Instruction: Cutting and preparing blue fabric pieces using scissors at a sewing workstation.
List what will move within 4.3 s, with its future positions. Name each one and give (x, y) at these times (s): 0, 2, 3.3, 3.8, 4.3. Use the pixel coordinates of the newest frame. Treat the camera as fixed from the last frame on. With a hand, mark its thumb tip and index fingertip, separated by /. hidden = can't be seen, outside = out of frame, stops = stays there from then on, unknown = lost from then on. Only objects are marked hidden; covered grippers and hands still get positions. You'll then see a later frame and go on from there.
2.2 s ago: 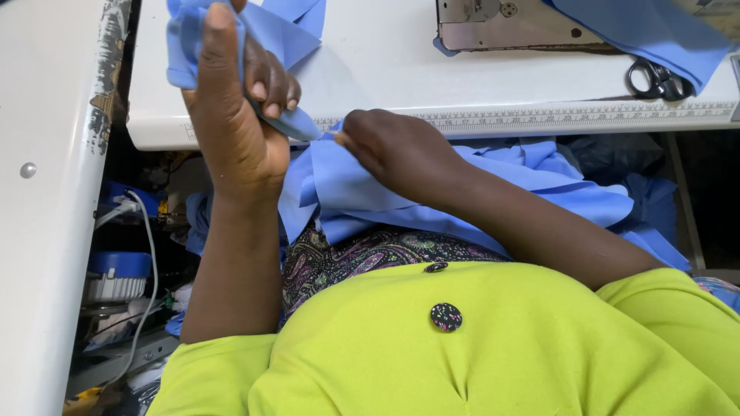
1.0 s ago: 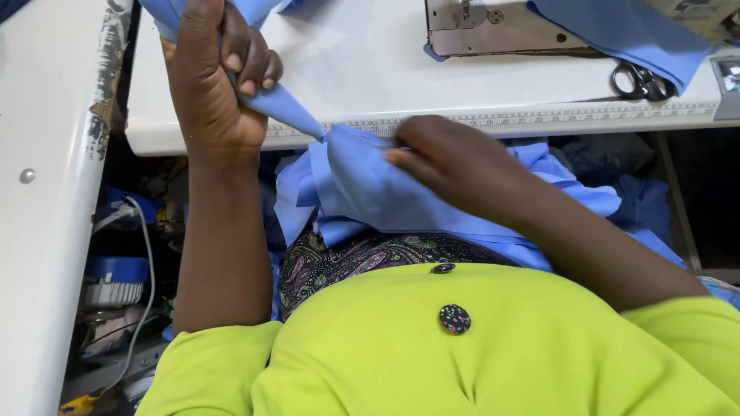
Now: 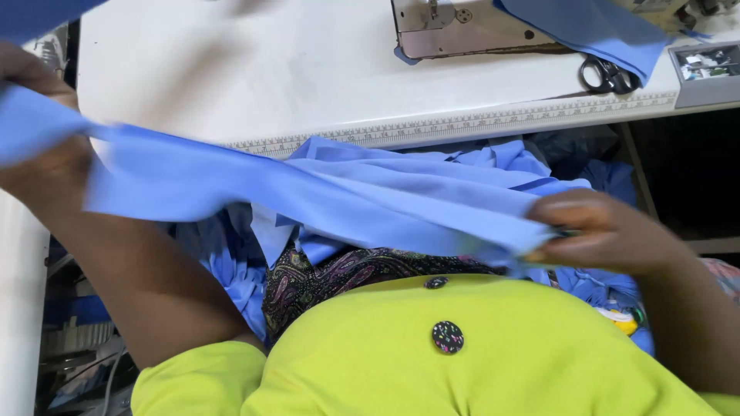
blue fabric strip with loose thread: (35, 125) hidden (206, 143) (206, 136) (211, 136)
long blue fabric strip: hidden (426, 187) (375, 229) (384, 220) (380, 223)
right hand: (534, 259)/(524, 255) (592, 214)/(589, 211) (300, 195)/(333, 202) (303, 191)/(329, 201) (294, 196)/(325, 198)

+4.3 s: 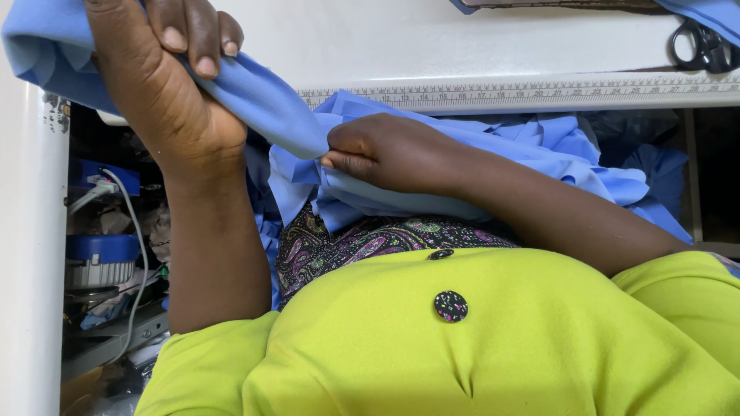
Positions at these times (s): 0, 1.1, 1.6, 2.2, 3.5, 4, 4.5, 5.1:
blue fabric strip with loose thread: (237, 87) (387, 49) (381, 47) (388, 44) (410, 8) outside (446, 44) (448, 59)
left hand: outside/(161, 38) (480, 95)/(473, 124) (474, 105)/(471, 124) (479, 103)/(480, 112) outside outside (282, 7)/outside (318, 56)/(317, 51)
right hand: (325, 163)/(358, 168) outside (491, 96)/(488, 70) outside (499, 204)/(439, 177) (491, 112)/(469, 88) (619, 64)/(628, 44) (601, 39)/(592, 41)

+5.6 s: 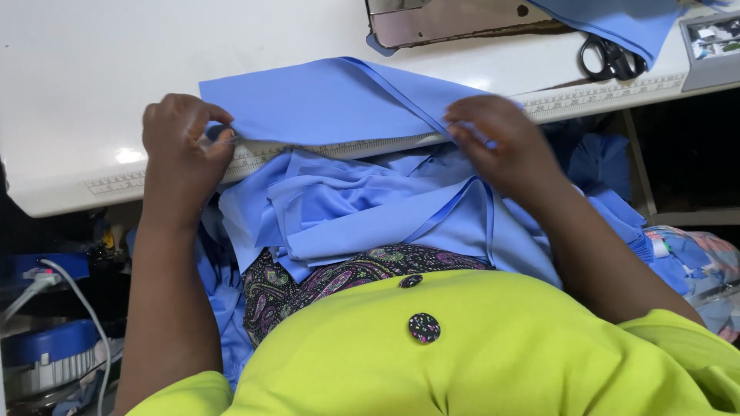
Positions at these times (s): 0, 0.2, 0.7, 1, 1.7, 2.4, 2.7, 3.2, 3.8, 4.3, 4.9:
blue fabric strip with loose thread: (341, 102) (346, 102) (360, 87) (362, 82) (345, 119) (392, 152) (389, 125) (456, 94) (377, 89) (353, 89) (359, 92)
left hand: (227, 136)/(229, 122) (230, 146)/(243, 135) (234, 147)/(242, 132) (207, 126)/(222, 115) (140, 88)/(121, 102) (381, 152)/(389, 155) (371, 145)/(392, 138) (346, 140)/(349, 140) (321, 123)/(317, 103) (312, 156)/(287, 100) (296, 122)/(293, 100)
right hand: (453, 130)/(447, 114) (430, 138)/(422, 105) (481, 122)/(490, 88) (508, 104)/(496, 88) (547, 63)/(558, 67) (405, 153)/(397, 141) (388, 156)/(403, 124) (544, 29)/(543, 12) (446, 87)/(461, 52) (429, 90)/(441, 63) (434, 94)/(448, 67)

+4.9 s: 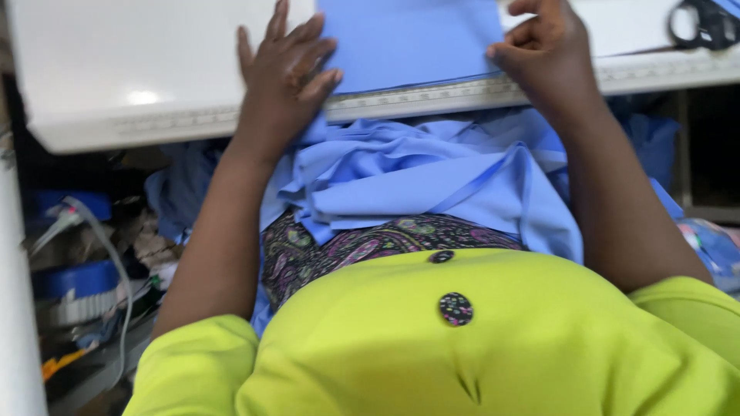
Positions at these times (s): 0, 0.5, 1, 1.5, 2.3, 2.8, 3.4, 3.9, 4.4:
blue fabric strip with loose thread: (407, 40) (409, 37) (418, 31) (367, 11) (324, 1) (335, 12) (338, 18) (332, 27) (332, 24)
large black-handled scissors: (703, 23) (703, 23) (703, 23) (685, 9) (608, 101) (552, 128) (497, 79) (486, 80) (450, 46)
left hand: (334, 71)/(332, 45) (334, 79)/(332, 60) (349, 64)/(346, 41) (383, 35)/outside (349, 5)/outside (401, 43)/outside (427, 67)/outside (367, 36)/outside (375, 42)/outside
right hand: (491, 49)/(513, 17) (503, 51)/(529, 30) (633, 29)/(645, 5) (694, 39)/(709, 30) (602, 160)/(621, 165) (566, 194)/(600, 189) (493, 158)/(547, 146) (481, 159)/(536, 144) (455, 116)/(502, 117)

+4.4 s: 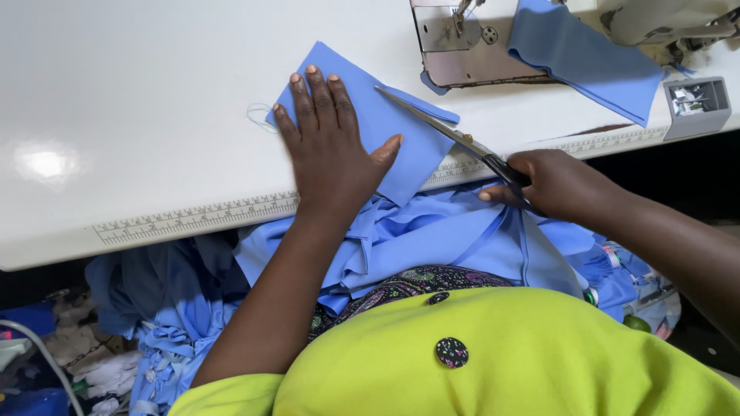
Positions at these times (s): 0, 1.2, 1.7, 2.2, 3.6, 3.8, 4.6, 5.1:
blue fabric strip with loose thread: (361, 121) (356, 120) (351, 123) (326, 115) (348, 116) (350, 111) (268, 65) (268, 80)
large black-handled scissors: (467, 140) (410, 102) (459, 126) (541, 175) (485, 161) (487, 166) (666, 79) (683, 155)
thin blue fabric scrap: hidden hidden (394, 46) (645, 151) hidden hidden hidden hidden
left hand: (400, 136)/(330, 74) (399, 135)/(326, 73) (383, 126)/(311, 64) (407, 125)/(402, 118) (417, 123)/(408, 112) (411, 125)/(405, 115) (334, 86)/(301, 42) (561, 26)/(537, 29)
right hand: (478, 197)/(518, 196) (420, 159)/(461, 154) (466, 173)/(497, 192) (535, 236)/(546, 236) (489, 218)/(517, 203) (489, 220)/(515, 211) (642, 134)/(652, 149) (670, 206)/(668, 213)

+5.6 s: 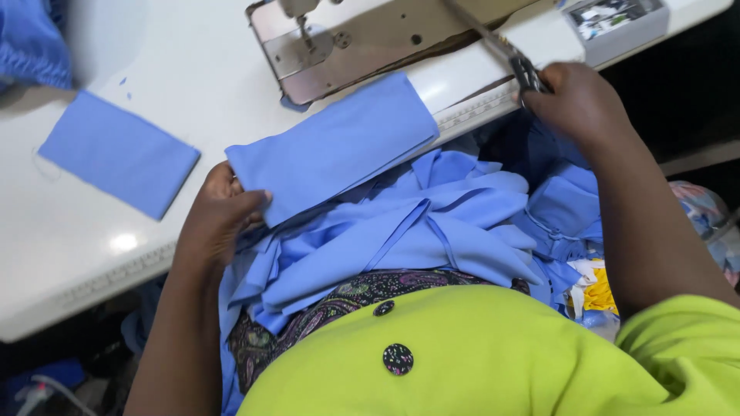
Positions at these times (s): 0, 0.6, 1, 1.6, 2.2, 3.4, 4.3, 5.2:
folded blue fabric piece: (333, 148) (301, 160) (275, 147) (284, 147) (301, 146) (308, 142) (268, 162) (273, 170)
large black-handled scissors: (512, 55) (490, 64) (490, 64) (490, 64) (490, 64) (490, 64) (472, 48) (359, 160)
left hand: (268, 193)/(257, 162) (195, 184)/(205, 209) (153, 180)/(161, 190) (192, 193)/(165, 171) (212, 216)/(215, 201) (243, 191)/(252, 176) (300, 179)/(311, 157) (284, 184)/(283, 173)
right hand: (521, 96)/(544, 104) (374, 103)/(389, 102) (364, 85)/(374, 57) (338, 134)/(336, 91) (356, 141)/(361, 100) (379, 134)/(387, 88) (496, 81)/(493, 77) (386, 232)/(409, 193)

